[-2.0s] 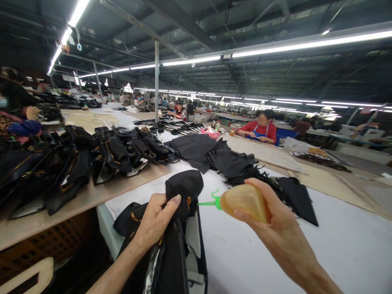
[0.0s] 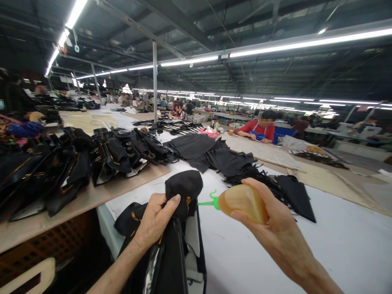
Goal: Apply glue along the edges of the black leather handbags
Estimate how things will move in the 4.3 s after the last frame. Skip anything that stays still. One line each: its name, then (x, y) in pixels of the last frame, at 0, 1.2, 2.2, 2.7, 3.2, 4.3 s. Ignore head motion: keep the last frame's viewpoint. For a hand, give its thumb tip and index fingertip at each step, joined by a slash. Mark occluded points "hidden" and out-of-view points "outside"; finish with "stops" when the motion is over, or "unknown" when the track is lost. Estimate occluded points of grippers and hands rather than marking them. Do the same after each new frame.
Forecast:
glue squeeze bottle with green nozzle: (241, 204) (252, 227) (255, 235) (264, 256) (268, 265) (281, 290)
black leather handbag with gold hardware: (168, 245) (164, 257) (166, 256) (166, 254) (166, 252) (168, 256)
left hand: (179, 195)/(172, 213) (182, 197)/(181, 216) (183, 196)/(181, 214) (183, 198)/(184, 213) (184, 198)/(185, 212) (192, 201)/(180, 216)
right hand: (235, 205)/(241, 184) (246, 230)/(247, 201) (247, 238)/(249, 206) (257, 265)/(255, 221) (264, 278)/(260, 230) outside/(266, 247)

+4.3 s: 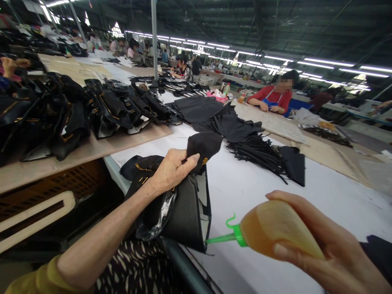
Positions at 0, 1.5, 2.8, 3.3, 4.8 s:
glue squeeze bottle with green nozzle: (277, 230) (246, 203) (242, 208) (243, 209) (245, 216)
black leather handbag with gold hardware: (173, 198) (172, 172) (169, 178) (167, 180) (164, 192)
left hand: (199, 156)/(185, 168) (210, 198)/(198, 206) (202, 204)/(198, 215) (199, 210)/(194, 221) (191, 220)/(188, 234)
right hand: (272, 240)/(269, 200) (247, 203)/(252, 192) (237, 210)/(246, 196) (238, 209)/(245, 195) (245, 212)/(243, 205)

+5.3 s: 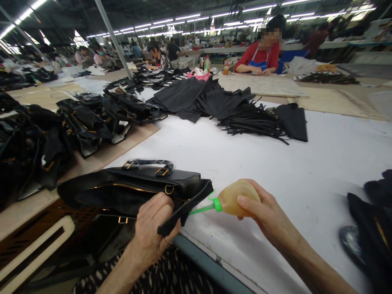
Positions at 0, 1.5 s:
right hand: (237, 194)/(234, 192) (235, 191)/(239, 183)

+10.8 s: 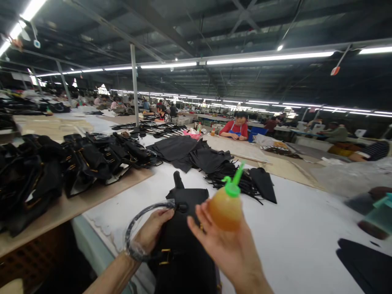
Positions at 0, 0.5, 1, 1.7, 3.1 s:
glue squeeze bottle with green nozzle: (225, 209) (260, 180) (235, 173) (219, 181) (210, 185)
black leather handbag with gold hardware: (186, 238) (190, 215) (172, 220) (151, 231) (146, 235)
left hand: (177, 211)/(182, 214) (168, 213)/(175, 206) (141, 218)/(133, 185) (135, 174)/(139, 160) (142, 206)/(141, 215)
right hand: (231, 199)/(216, 200) (268, 172)/(253, 169) (250, 164)/(228, 164) (235, 167)/(211, 167) (227, 168)/(205, 169)

